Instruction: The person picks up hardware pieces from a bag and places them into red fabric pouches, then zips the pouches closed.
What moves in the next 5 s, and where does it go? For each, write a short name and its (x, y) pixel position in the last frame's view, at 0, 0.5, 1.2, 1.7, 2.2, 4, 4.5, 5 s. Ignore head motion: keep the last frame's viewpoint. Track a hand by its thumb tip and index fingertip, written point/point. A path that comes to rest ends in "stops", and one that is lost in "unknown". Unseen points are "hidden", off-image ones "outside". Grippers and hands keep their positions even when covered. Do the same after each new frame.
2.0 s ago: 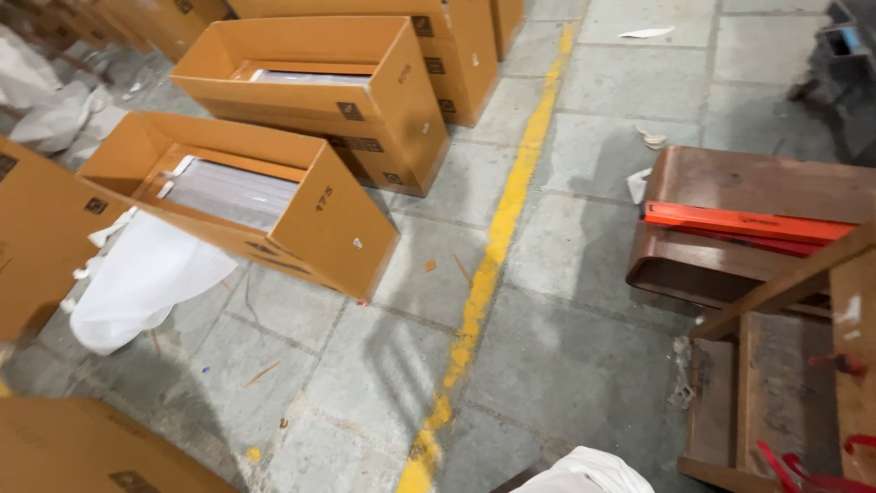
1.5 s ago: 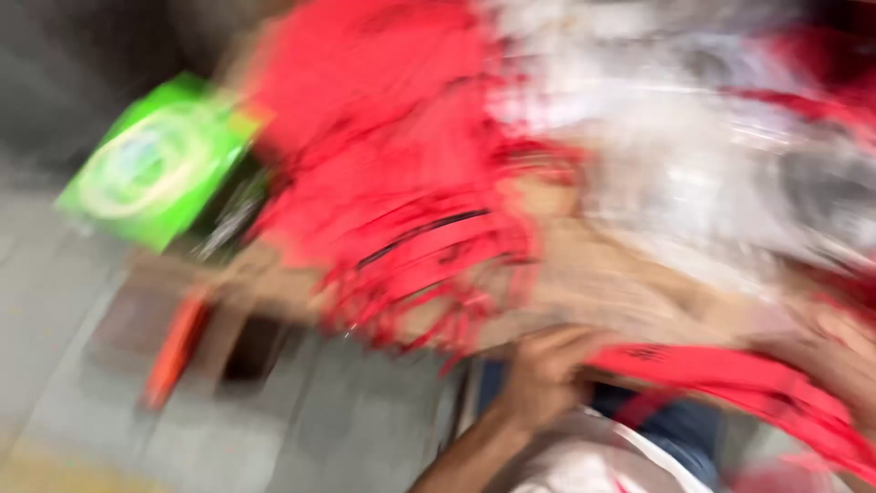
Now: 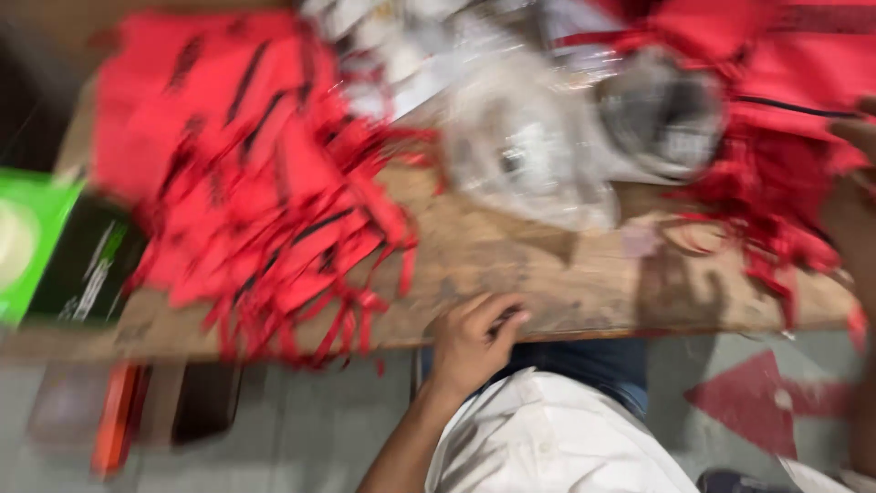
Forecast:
red HARDWARE zip pouch: (233, 123) (233, 123) (211, 145) (190, 118) (311, 150) hidden (455, 238) (460, 246)
left hand: (524, 314)/(520, 304) (493, 349)/(489, 338) (500, 382)/(508, 358) (496, 373)/(502, 360) (474, 371)/(474, 357) unknown
right hand: (826, 184)/(806, 128) (418, 232)/(392, 215) (237, 106)/(222, 102) (245, 104)/(221, 106) (365, 95)/(355, 92) (581, 160)/(581, 155) (578, 118)/(561, 102) (555, 172)/(551, 164)

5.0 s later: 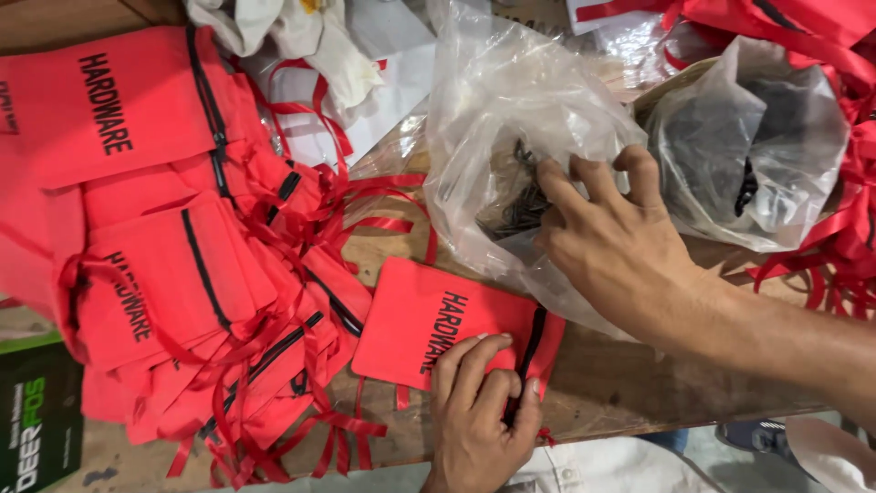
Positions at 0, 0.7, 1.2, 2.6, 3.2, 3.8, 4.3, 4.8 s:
red HARDWARE zip pouch: (458, 333) (459, 329) (458, 330) (459, 349) (475, 354) (458, 334) (458, 330) (475, 346)
black Allen key: hidden hidden (524, 170) (585, 387) (572, 380) (548, 375) (568, 379) hidden
left hand: (529, 383)/(511, 391) (532, 388)/(508, 394) (533, 389)/(510, 396) (514, 402)/(500, 402) (514, 401)/(502, 400) (531, 392)/(499, 358) (519, 388)/(507, 373) (520, 403)/(509, 386)
right hand: (580, 243)/(574, 226) (568, 193)/(545, 182) (545, 182)/(537, 160) (616, 408)/(607, 385) (586, 403)/(589, 385) (602, 400)/(595, 379) (611, 398)/(602, 381) (564, 401)/(547, 376)

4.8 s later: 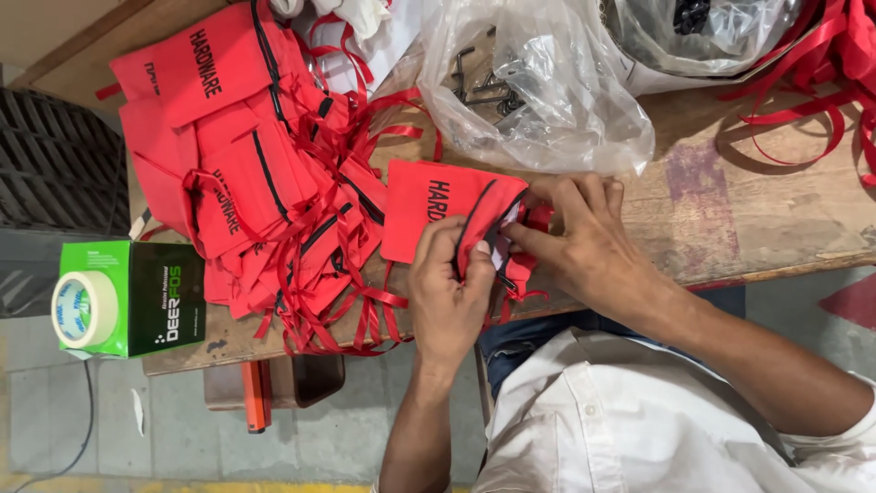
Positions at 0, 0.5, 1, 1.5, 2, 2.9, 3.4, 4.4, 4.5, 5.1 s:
left hand: (480, 246)/(472, 234) (493, 251)/(484, 232) (547, 273)/(520, 244) (543, 266)/(522, 239) (541, 272)/(520, 244) (452, 254)/(486, 210) (460, 248)/(497, 202) (475, 254)/(519, 205) (475, 254)/(521, 205) (475, 261)/(514, 203)
right hand: (535, 263)/(509, 230) (526, 247)/(534, 230) (704, 17)/outside (682, 21)/outside outside (588, 166)/(568, 148) (588, 185)/(568, 183) (556, 234)/(546, 238) (538, 238)/(528, 237) unknown

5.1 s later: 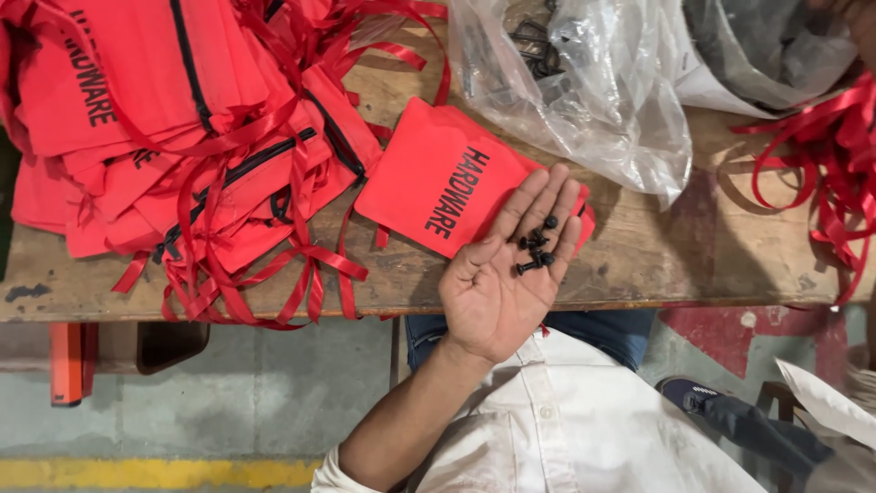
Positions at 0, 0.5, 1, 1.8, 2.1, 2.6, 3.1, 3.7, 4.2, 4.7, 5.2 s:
red HARDWARE zip pouch: (468, 189) (468, 189) (468, 189) (468, 189) (468, 189) (468, 189) (468, 189) (468, 178) (466, 170) (465, 164) (478, 164)
handful of small black screws: (537, 245) (535, 244) (533, 248) (533, 249) (534, 252) (584, 235) (635, 222) (628, 234) (613, 239) (604, 241) (572, 227)
left hand: (491, 236)/(544, 171) (466, 211)/(540, 170) (449, 211)/(538, 172) (448, 212)/(540, 172) (448, 214)/(542, 177) (509, 209)/(589, 158) (640, 221)/(600, 148) (501, 213)/(490, 210) (500, 209)/(485, 202) (497, 207)/(482, 209) (514, 203)/(501, 194)

